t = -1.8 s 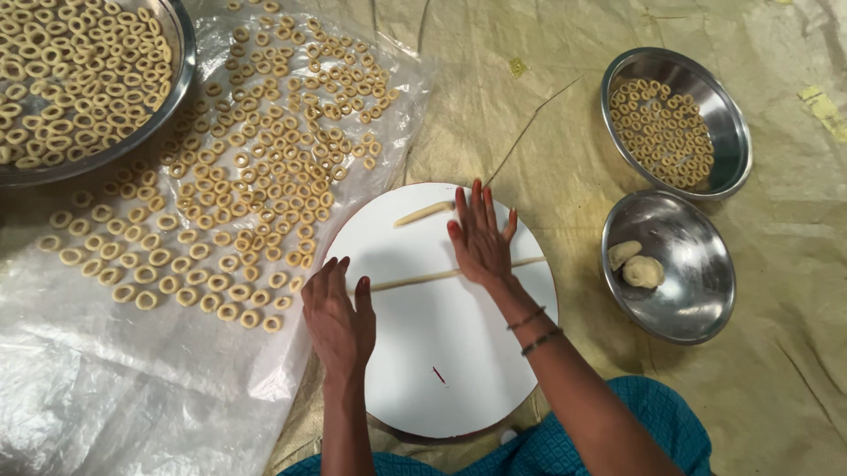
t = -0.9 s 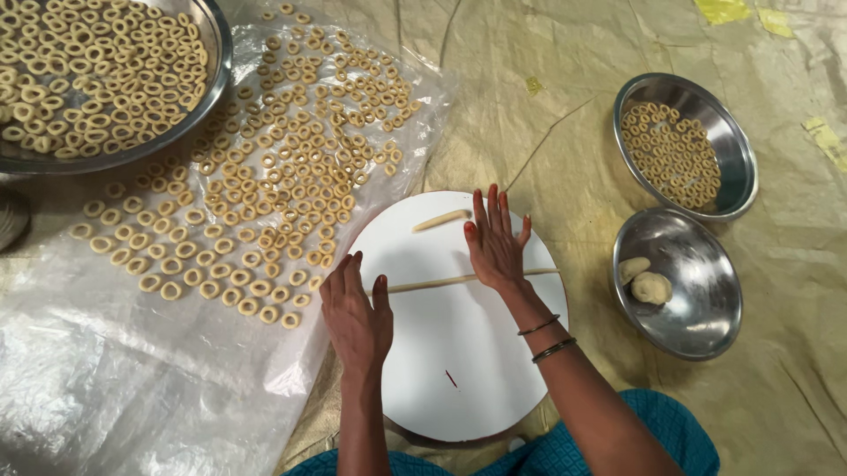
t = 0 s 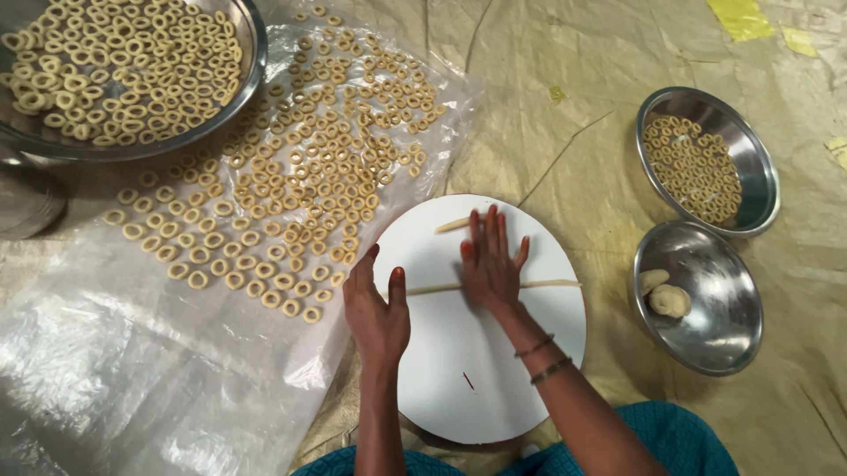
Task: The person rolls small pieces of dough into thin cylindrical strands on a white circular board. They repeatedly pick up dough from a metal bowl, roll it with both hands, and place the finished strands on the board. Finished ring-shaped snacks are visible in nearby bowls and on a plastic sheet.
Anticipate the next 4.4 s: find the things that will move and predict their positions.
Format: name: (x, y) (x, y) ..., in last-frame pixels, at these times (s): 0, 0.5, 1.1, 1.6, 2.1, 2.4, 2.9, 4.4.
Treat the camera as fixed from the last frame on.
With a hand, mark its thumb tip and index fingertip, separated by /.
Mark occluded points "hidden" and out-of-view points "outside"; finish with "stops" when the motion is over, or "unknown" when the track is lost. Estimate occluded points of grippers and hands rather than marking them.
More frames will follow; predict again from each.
long thin dough strand: (482, 286) (482, 297) (476, 267) (481, 306) (476, 278) (477, 317) (473, 279) (478, 308)
left hand: (398, 272)/(374, 249) (384, 266)/(364, 246) (329, 264)/(336, 250) (327, 265)/(335, 251) (328, 263)/(338, 249) (329, 264)/(338, 249) (330, 262)/(340, 249) (322, 272)/(329, 255)
right hand: (465, 242)/(477, 211) (433, 287)/(434, 247) (426, 221)/(432, 186) (434, 305)/(437, 263) (400, 237)/(406, 203) (400, 329)/(399, 287) (389, 229)/(393, 193) (361, 308)/(357, 263)

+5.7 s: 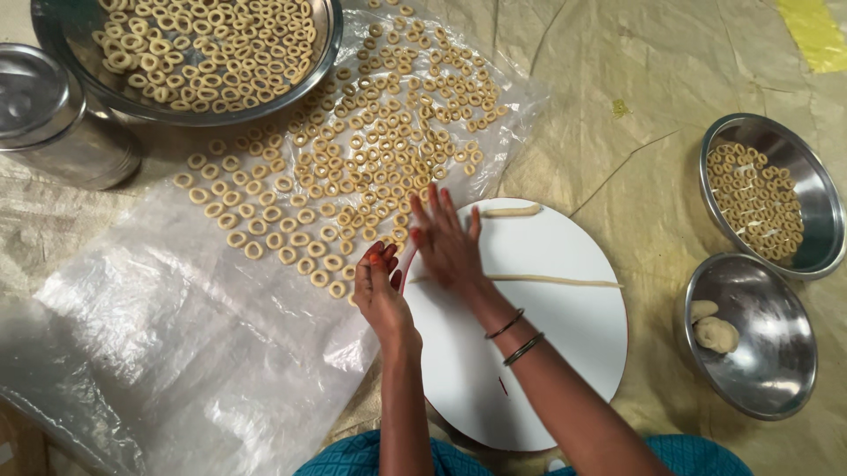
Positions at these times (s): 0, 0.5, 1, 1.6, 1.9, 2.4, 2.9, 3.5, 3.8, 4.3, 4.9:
long thin dough strand: (516, 278) (520, 324) (514, 277) (515, 290) (514, 283) (518, 318) (515, 294) (514, 290) (511, 287) (508, 317) (516, 277)
right hand: (411, 229)/(416, 193) (407, 331)/(407, 285) (463, 236)/(467, 199) (466, 265)/(471, 228) (508, 230)/(517, 196) (505, 306)/(511, 267) (534, 259)/(542, 226) (538, 249)/(541, 216) (569, 252)/(577, 221) (573, 281)/(579, 250) (465, 243)/(472, 207)

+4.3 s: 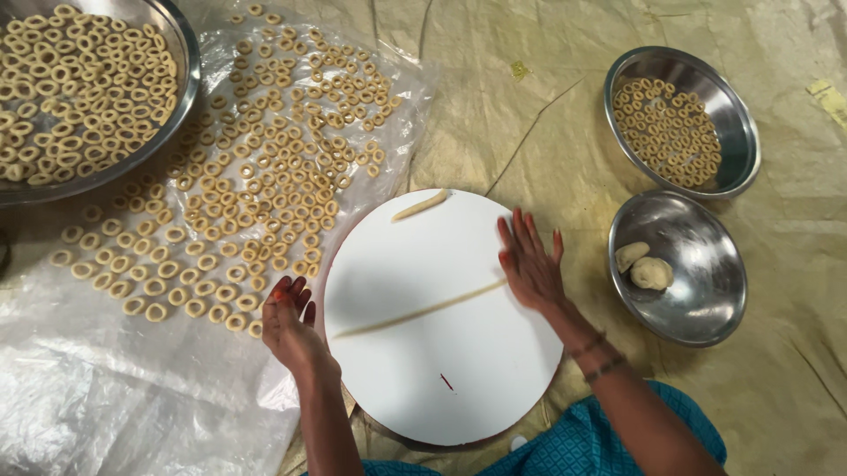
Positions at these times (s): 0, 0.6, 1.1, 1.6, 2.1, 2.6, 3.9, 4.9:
long thin dough strand: (447, 303) (439, 264) (446, 301) (438, 278) (443, 302) (439, 280) (450, 317) (449, 322)
right hand: (501, 253)/(503, 220) (378, 242)/(379, 202) (398, 320)/(397, 276) (340, 270)/(339, 229) (351, 305)/(349, 260) (329, 285)/(327, 240) (337, 367)/(325, 319) (365, 348)/(356, 304)

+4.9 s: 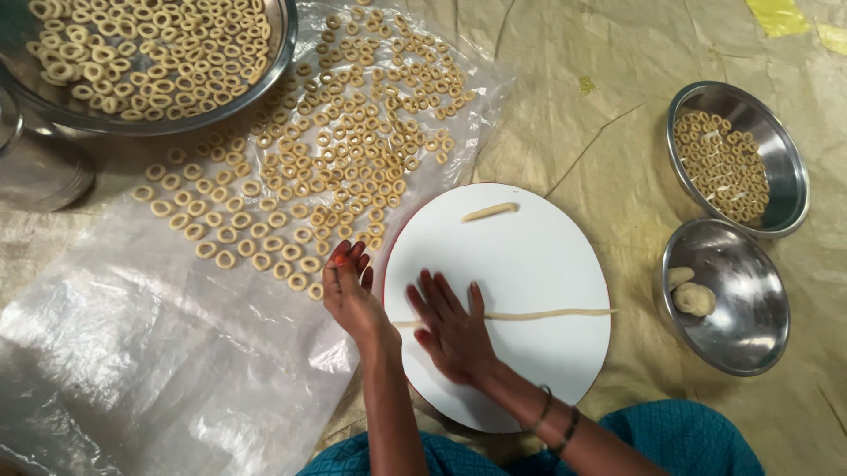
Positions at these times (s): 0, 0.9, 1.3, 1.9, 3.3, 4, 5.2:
long thin dough strand: (500, 317) (500, 316) (500, 287) (500, 287) (501, 309) (498, 273) (501, 297)
short thick dough piece: (491, 210) (491, 210) (508, 235) (500, 202) stops
right hand: (416, 331)/(412, 288) (464, 324)/(463, 281) (477, 247)/(479, 217) (504, 206)/(498, 190) (426, 313)/(428, 271) (399, 244)/(402, 203) (394, 324)/(383, 277)

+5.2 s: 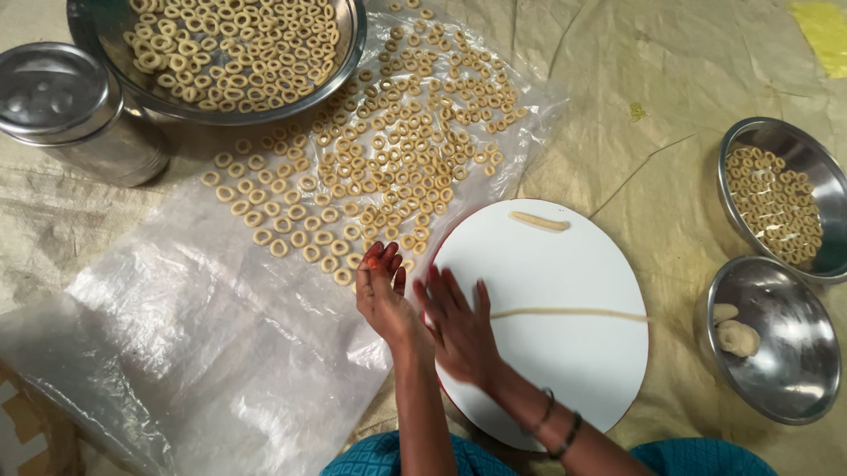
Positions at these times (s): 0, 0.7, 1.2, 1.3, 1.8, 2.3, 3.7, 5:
long thin dough strand: (537, 311) (535, 275) (540, 324) (538, 313) (539, 291) (538, 306) (531, 285) (531, 298)
left hand: (370, 260)/(379, 245) (372, 258)/(381, 245) (372, 261)/(381, 249) (370, 261)/(378, 250) (376, 262)/(381, 249) (370, 263)/(376, 252) (369, 263)/(376, 257) (486, 301)/(482, 285)
right hand: (426, 327)/(421, 280) (455, 223)/(459, 189) (465, 338)/(468, 295) (462, 311)/(463, 270) (508, 256)/(515, 219) (507, 288)/(511, 253) (539, 243)/(554, 209) (548, 329)/(577, 313)

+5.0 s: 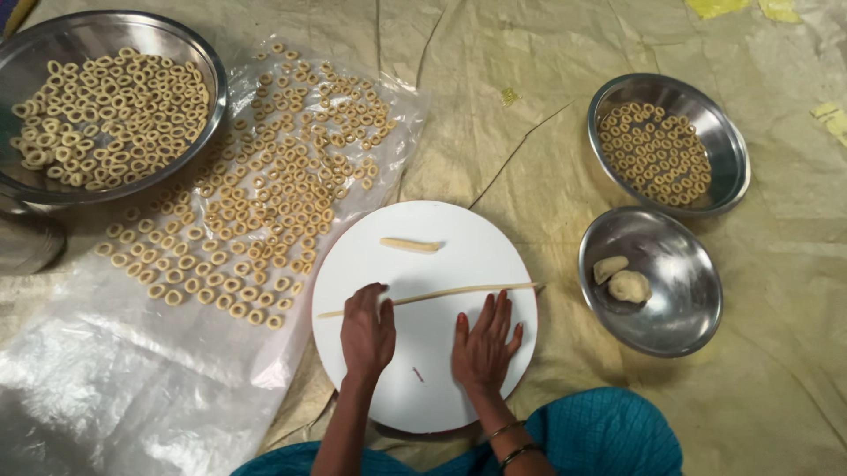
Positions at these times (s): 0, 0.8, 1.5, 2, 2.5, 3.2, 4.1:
long thin dough strand: (431, 295) (431, 295) (431, 295) (431, 295) (431, 295) (428, 283) (424, 278)
short thick dough piece: (412, 245) (420, 218) stops
left hand: (386, 299)/(382, 285) (420, 216)/(418, 217) (449, 351)/(413, 319) (462, 372)/(417, 330) (454, 353)/(411, 317) (495, 250)/(462, 215) (475, 227)/(438, 194)
right hand: (462, 314)/(494, 293) (464, 311)/(491, 290) (474, 306)/(497, 286) (513, 281)/(528, 262) (572, 251)/(584, 229) (590, 244)/(600, 224) (585, 244)/(589, 224)

